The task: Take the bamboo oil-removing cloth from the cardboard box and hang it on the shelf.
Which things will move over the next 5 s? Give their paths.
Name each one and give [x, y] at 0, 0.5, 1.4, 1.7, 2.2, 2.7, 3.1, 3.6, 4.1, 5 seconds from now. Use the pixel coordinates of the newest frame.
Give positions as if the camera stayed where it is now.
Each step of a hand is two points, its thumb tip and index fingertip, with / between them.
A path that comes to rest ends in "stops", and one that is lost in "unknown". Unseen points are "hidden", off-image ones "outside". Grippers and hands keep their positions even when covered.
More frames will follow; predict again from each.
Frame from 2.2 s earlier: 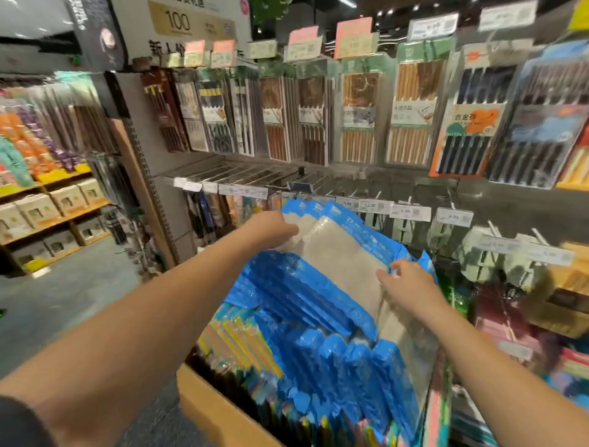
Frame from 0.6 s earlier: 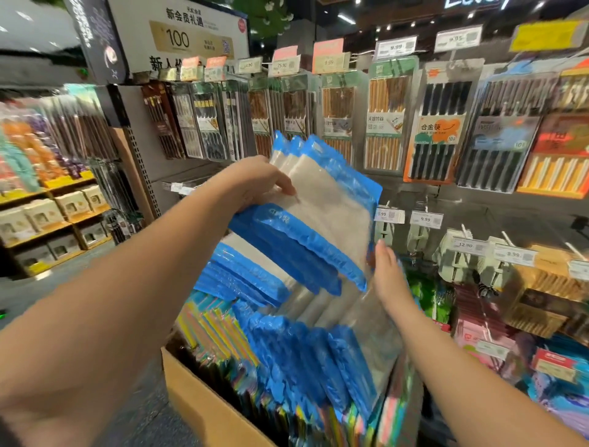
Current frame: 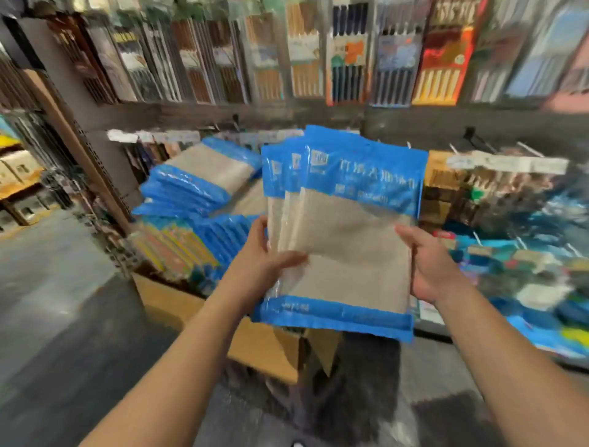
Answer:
blue bamboo cloth pack: [352, 235] outside outside outside outside outside outside outside outside outside
blue bamboo cloth pack: [293, 221] outside outside outside outside outside outside outside outside outside
blue bamboo cloth pack: [274, 217] [504, 344] outside outside hidden hidden hidden hidden hidden outside
left hand: [306, 258]/[286, 222] [582, 384]/[561, 358] outside outside outside outside outside outside outside outside
right hand: [394, 229]/[370, 227] outside outside outside outside outside outside outside outside outside

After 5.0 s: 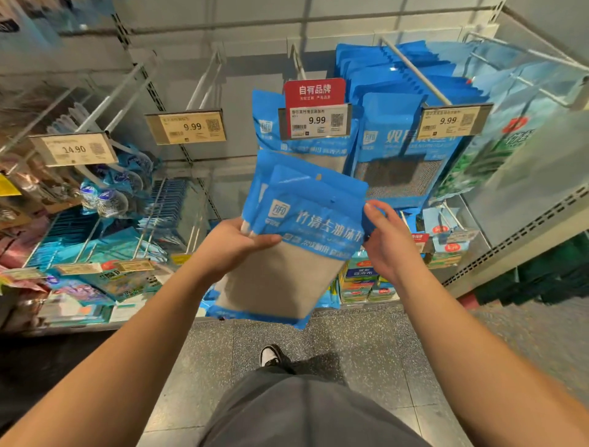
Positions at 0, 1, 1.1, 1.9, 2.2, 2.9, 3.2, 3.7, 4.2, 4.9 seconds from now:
blue bamboo cloth pack: [290, 249] [356, 220] [350, 215] [322, 152] [316, 144] [310, 136] [315, 132] [325, 124] stops
blue bamboo cloth pack: [260, 194] [251, 259] [255, 262] [310, 186] [308, 181] [307, 174] [315, 175] [325, 177] [357, 209] [318, 173]
left hand: [281, 242]/[276, 232] [242, 261]/[243, 252] [249, 265]/[254, 243] [295, 188]/[308, 166] [290, 181]/[304, 162] [287, 178]/[301, 161] [287, 179]/[302, 160] [297, 180]/[307, 156] [321, 182]/[306, 127] [312, 177]/[298, 120]
right hand: [362, 206]/[362, 206] [402, 172]/[394, 167] [395, 170]/[387, 165] [356, 127]/[358, 139] [349, 114]/[356, 119] [353, 115]/[352, 111] [348, 132]/[346, 127] [390, 191]/[371, 187] [404, 172]/[394, 166] [356, 130]/[349, 131]

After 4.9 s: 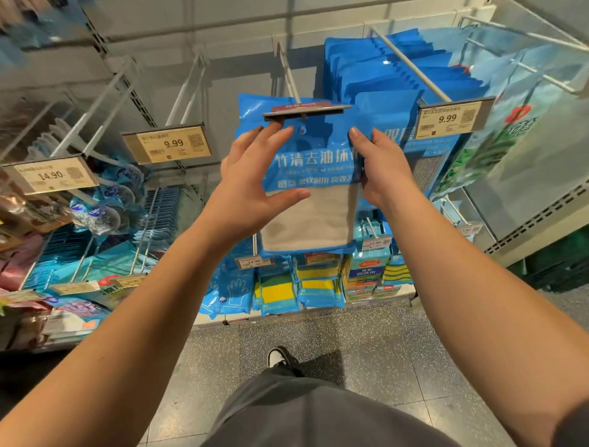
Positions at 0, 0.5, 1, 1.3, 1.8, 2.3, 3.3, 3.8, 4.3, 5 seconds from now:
blue bamboo cloth pack: [311, 184] [302, 166] [296, 163] [292, 155] [304, 148] stops
left hand: [304, 190]/[287, 129] [282, 204]/[275, 165] [264, 165]/[262, 164] [267, 157]/[254, 155] [153, 338]/[149, 323] outside unknown
right hand: [349, 133]/[343, 133] [348, 134]/[351, 136] [317, 164]/[325, 153] [310, 166]/[323, 151] [233, 318]/[242, 295] outside outside outside outside outside

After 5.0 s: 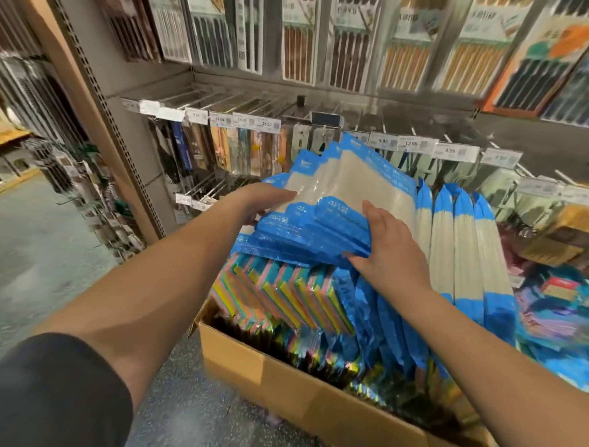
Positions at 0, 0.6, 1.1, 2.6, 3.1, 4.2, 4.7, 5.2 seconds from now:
blue bamboo cloth pack: [361, 198] [409, 163] [513, 128] outside outside outside outside outside
blue bamboo cloth pack: [322, 203] [395, 168] [478, 136] outside outside outside outside outside
blue bamboo cloth pack: [304, 207] [384, 175] [459, 145] hidden outside outside hidden hidden
left hand: [302, 191]/[289, 204] [311, 200]/[287, 204] [328, 208]/[282, 180] outside outside outside outside outside
right hand: [346, 250]/[366, 197] [432, 195]/[438, 174] [548, 157]/[563, 130] outside outside outside outside outside

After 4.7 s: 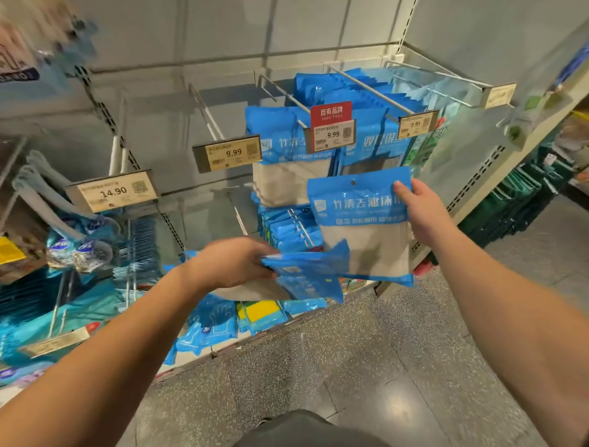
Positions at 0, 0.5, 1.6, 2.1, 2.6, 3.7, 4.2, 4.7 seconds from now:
blue bamboo cloth pack: [364, 229] [367, 165] [366, 146] [361, 139] [348, 139] stops
blue bamboo cloth pack: [281, 275] [356, 196] [371, 179] [370, 181] [354, 216] [363, 196] [354, 171] [350, 157]
blue bamboo cloth pack: hidden hidden hidden hidden [344, 176] [296, 250] [338, 206] [348, 188]
left hand: [278, 273]/[285, 262] [330, 200]/[328, 197] [330, 188]/[332, 182] [329, 192]/[333, 185] [316, 229]/[323, 214] [285, 248]/[291, 240] [331, 199]/[341, 188] [331, 184]/[346, 167]
right hand: [394, 183]/[387, 183] [356, 153]/[350, 159] [339, 131]/[333, 138] [339, 130]/[335, 139] [391, 174]/[388, 188] [371, 167]/[365, 168] [359, 148]/[356, 155] [351, 132]/[345, 135]

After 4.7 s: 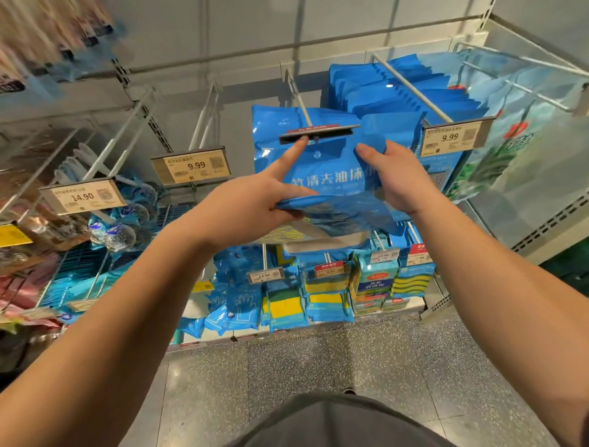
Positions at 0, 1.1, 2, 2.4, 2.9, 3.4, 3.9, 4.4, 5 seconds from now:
blue bamboo cloth pack: [324, 182] [315, 167] [316, 163] [316, 163] [316, 163] hidden hidden hidden hidden
blue bamboo cloth pack: [322, 219] [320, 213] [334, 219] [355, 259] [327, 206] [318, 190] [315, 185] [278, 221] hidden
left hand: [299, 213]/[324, 193] [296, 214]/[312, 208] [310, 214]/[330, 196] [309, 208]/[302, 149] [304, 206]/[296, 149] [300, 215]/[297, 171] [290, 225]/[289, 200] [78, 433]/[81, 405] outside
right hand: [356, 145]/[350, 148] [337, 141]/[337, 139] [387, 208]/[381, 197] [401, 198]/[394, 193] [358, 155]/[354, 150] [346, 142]/[342, 143] [347, 173]/[368, 170] [171, 368]/[184, 345] outside

